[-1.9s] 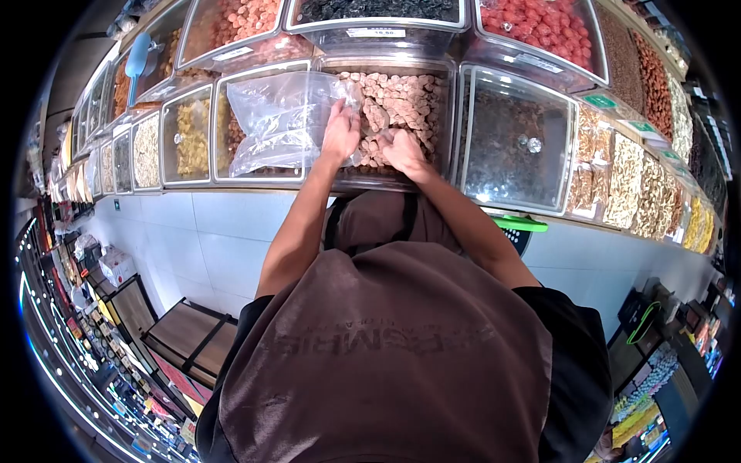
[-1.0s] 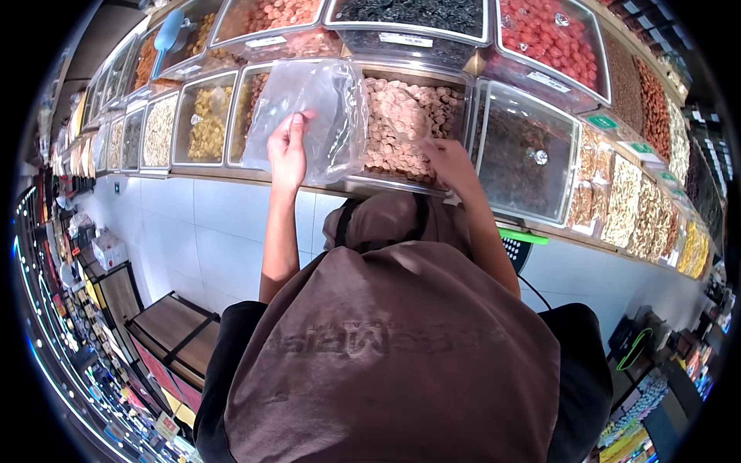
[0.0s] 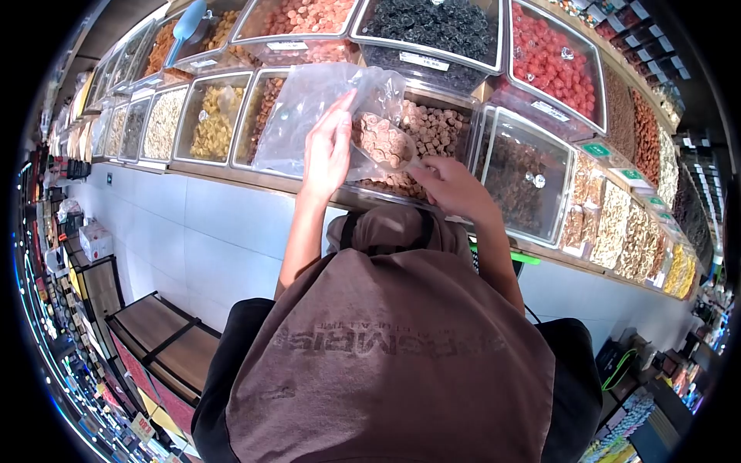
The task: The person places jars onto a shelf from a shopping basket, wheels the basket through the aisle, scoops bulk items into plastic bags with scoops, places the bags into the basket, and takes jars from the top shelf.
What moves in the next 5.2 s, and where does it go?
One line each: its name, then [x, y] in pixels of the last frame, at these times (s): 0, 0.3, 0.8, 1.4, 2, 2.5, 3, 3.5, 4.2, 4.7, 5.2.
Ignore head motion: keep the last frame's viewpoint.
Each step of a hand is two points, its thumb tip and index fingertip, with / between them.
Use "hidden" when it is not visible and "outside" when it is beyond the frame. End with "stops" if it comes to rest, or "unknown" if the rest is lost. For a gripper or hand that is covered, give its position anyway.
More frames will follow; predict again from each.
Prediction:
clear plastic bag: [322, 119] [325, 123] [276, 114] [300, 115] [301, 122] [302, 121] [300, 121] [302, 122] [290, 120] [262, 115] [282, 114]
clear plastic scoop: [382, 140] [383, 146] [286, 111] [452, 164] [423, 176] [424, 177] [390, 136] [390, 133] [358, 122] [293, 109] [358, 110]
left hand: [347, 114]/[352, 94] [374, 135]/[382, 110] [327, 137]/[332, 107] [324, 102]/[329, 98] [345, 141]/[348, 111] [347, 142]/[351, 110] [346, 138]/[350, 110] [346, 132]/[350, 109] [309, 110]/[320, 107] [247, 113]/[265, 94] [303, 116]/[313, 98]
right hand: [415, 171]/[423, 185] [398, 166]/[403, 171] [317, 132]/[324, 126] [462, 196]/[471, 199] [422, 192]/[432, 203] [424, 193]/[431, 204] [393, 149]/[398, 165] [396, 148]/[402, 162] [381, 158]/[383, 162] [309, 140]/[316, 118] [382, 155]/[393, 145]

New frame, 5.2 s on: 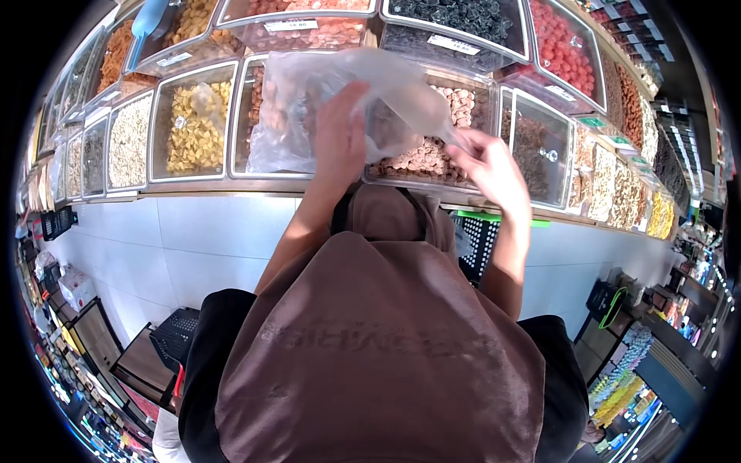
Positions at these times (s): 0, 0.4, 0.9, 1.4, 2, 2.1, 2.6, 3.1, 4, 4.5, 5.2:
clear plastic bag: [324, 109] [327, 112] [330, 110] [328, 112] [323, 119] [327, 121] [326, 122] [326, 125] [324, 115] [325, 109] [327, 108]
clear plastic scoop: [415, 102] [456, 153] [446, 138] [435, 125] [428, 120] [430, 125] [448, 115] [424, 139] [433, 129] stops
left hand: [355, 111]/[362, 88] [385, 129]/[384, 105] [386, 128]/[383, 107] [384, 130]/[382, 106] [379, 124]/[377, 119] [376, 118]/[374, 115] [369, 112]/[373, 107] [393, 110]/[395, 96] [379, 136]/[380, 111] [378, 137]/[380, 116] [381, 139]/[382, 124]
right hand: [452, 152]/[454, 140] [464, 170]/[475, 173] [453, 150]/[451, 162] [435, 137]/[442, 149] [434, 131]/[439, 151] [436, 132]/[441, 153] [453, 133]/[454, 154] [438, 157]/[456, 178] [445, 159]/[451, 167] [442, 141]/[449, 161] [442, 139]/[446, 157]

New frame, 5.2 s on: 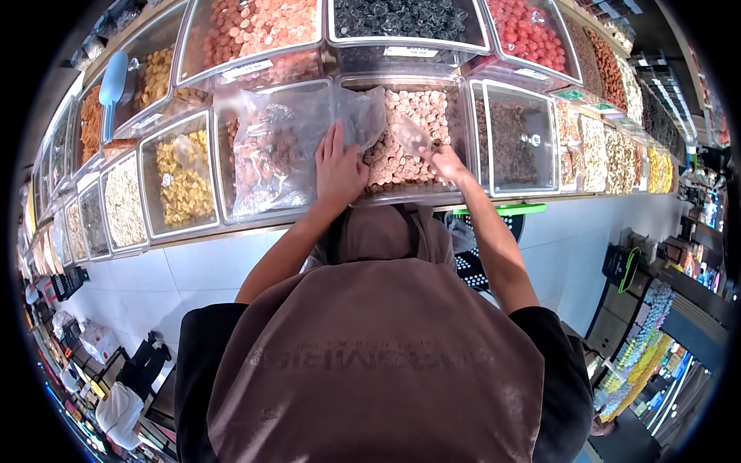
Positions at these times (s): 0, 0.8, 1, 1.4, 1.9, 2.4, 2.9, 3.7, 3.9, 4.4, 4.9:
clear plastic bag: [299, 144] [296, 151] [300, 151] [291, 150] [300, 149] [301, 147] [300, 150] [307, 152] [302, 153] [280, 170] [295, 152]
clear plastic scoop: [410, 134] [411, 137] [415, 136] [412, 135] [411, 135] [403, 133] [398, 125] [434, 141] [408, 152] [294, 159] [442, 165]
left hand: [358, 163]/[355, 147] [357, 164]/[349, 153] [359, 177]/[352, 165] [322, 162]/[314, 150] [341, 184]/[333, 176] [342, 183]/[335, 175] [341, 184]/[334, 176] [353, 150]/[346, 152] [327, 146]/[328, 149] [334, 179]/[327, 178] [356, 165]/[354, 160]
right hand: [419, 148]/[427, 164] [421, 159]/[436, 162] [422, 159]/[436, 163] [419, 151]/[433, 161] [418, 150]/[434, 162] [410, 148]/[419, 163] [393, 131]/[396, 154] [440, 162]/[450, 187] [429, 179]/[437, 201] [321, 201]/[322, 192] [447, 187]/[462, 186]

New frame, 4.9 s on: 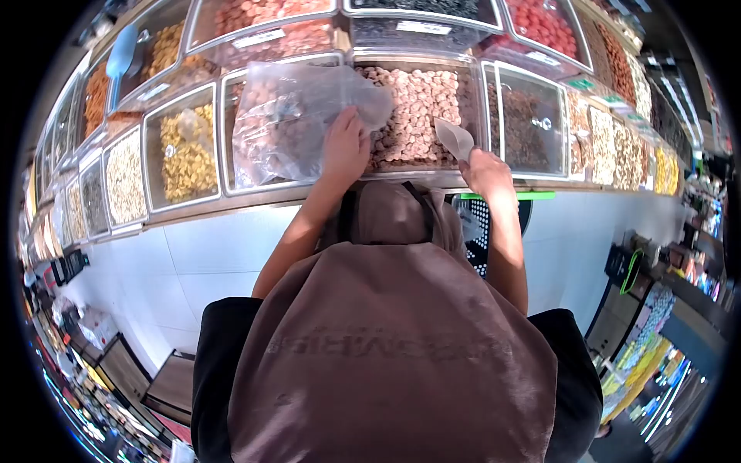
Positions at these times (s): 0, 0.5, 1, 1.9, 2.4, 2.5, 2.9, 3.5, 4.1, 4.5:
clear plastic scoop: [454, 139] [433, 137] [422, 119] [405, 111] [398, 104] [402, 106] [416, 98] [419, 127] [406, 113] [397, 105]
left hand: [366, 136]/[363, 131] [370, 134]/[367, 127] [371, 125]/[368, 118] [372, 125]/[367, 121] [371, 129]/[367, 126] [373, 128]/[368, 124] [352, 106]/[351, 106] [348, 100]/[346, 105] [370, 117]/[362, 109] [351, 132]/[342, 116]
right hand: [459, 161]/[473, 161] [443, 146]/[457, 155] [434, 125]/[444, 143] [411, 121]/[419, 140] [412, 119]/[418, 141] [415, 119]/[422, 142] [430, 120]/[433, 143] [439, 150]/[440, 172] [340, 157]/[338, 143] [411, 141]/[416, 131]

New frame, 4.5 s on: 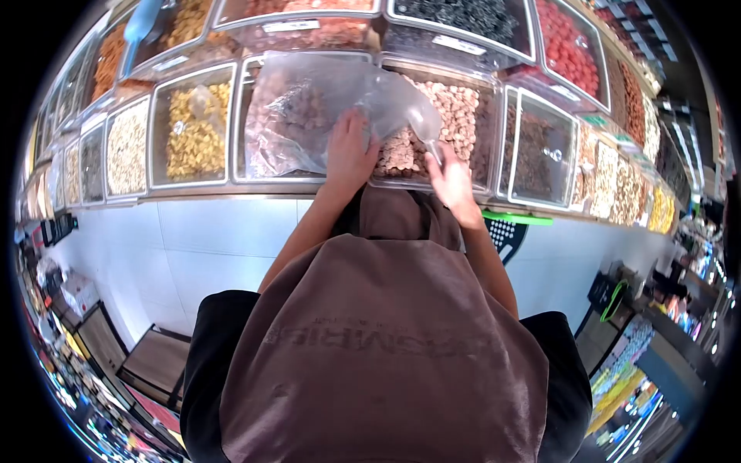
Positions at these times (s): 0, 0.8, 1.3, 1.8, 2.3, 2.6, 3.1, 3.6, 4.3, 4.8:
clear plastic bag: [320, 113] [322, 111] [326, 116] [328, 114] [337, 116] [337, 117] [336, 118] [331, 110] [313, 115] [259, 121]
clear plastic scoop: [421, 118] [439, 137] [436, 135] [438, 132] [442, 118] [451, 128] [450, 127] [449, 126] [432, 128] [375, 97]
left hand: [373, 138]/[366, 121] [374, 133]/[367, 102] [377, 134]/[369, 101] [374, 130]/[370, 103] [367, 107]/[363, 108] [367, 103]/[367, 101] [383, 109]/[381, 86] [382, 137]/[383, 107] [333, 133]/[329, 121] [222, 119]/[223, 118]
right hand: [430, 156]/[436, 146] [452, 155]/[451, 164] [449, 148]/[446, 159] [448, 148]/[452, 165] [453, 151]/[448, 167] [468, 169]/[459, 181] [372, 166]/[374, 152] [461, 162]/[458, 167] [443, 164]/[445, 161] [397, 156]/[401, 130]

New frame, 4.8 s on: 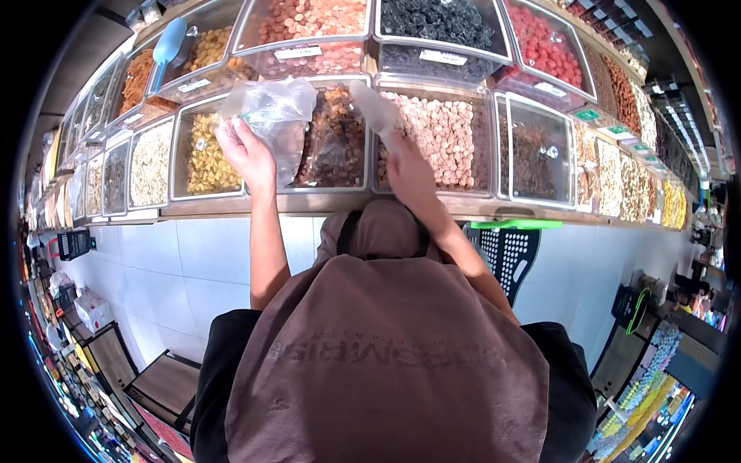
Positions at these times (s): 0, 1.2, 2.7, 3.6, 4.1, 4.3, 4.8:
clear plastic bag: [271, 125] [539, 313] [520, 335] [513, 336] [514, 319] [507, 302] [480, 276]
clear plastic scoop: [374, 111] [330, 120] [330, 120] [330, 120] [330, 120] hidden hidden
left hand: [240, 122]/[241, 122] [393, 255]/[397, 250] [485, 304]/[479, 301] [473, 303]/[468, 301] [474, 293]/[470, 294] [474, 279]/[468, 277] [449, 264]/[447, 257]
right hand: [394, 157]/[396, 134] [409, 224]/[418, 191] [474, 322]/[478, 317] [478, 335]/[474, 335] [475, 322]/[471, 322] [467, 310]/[464, 310] [448, 288]/[446, 289]

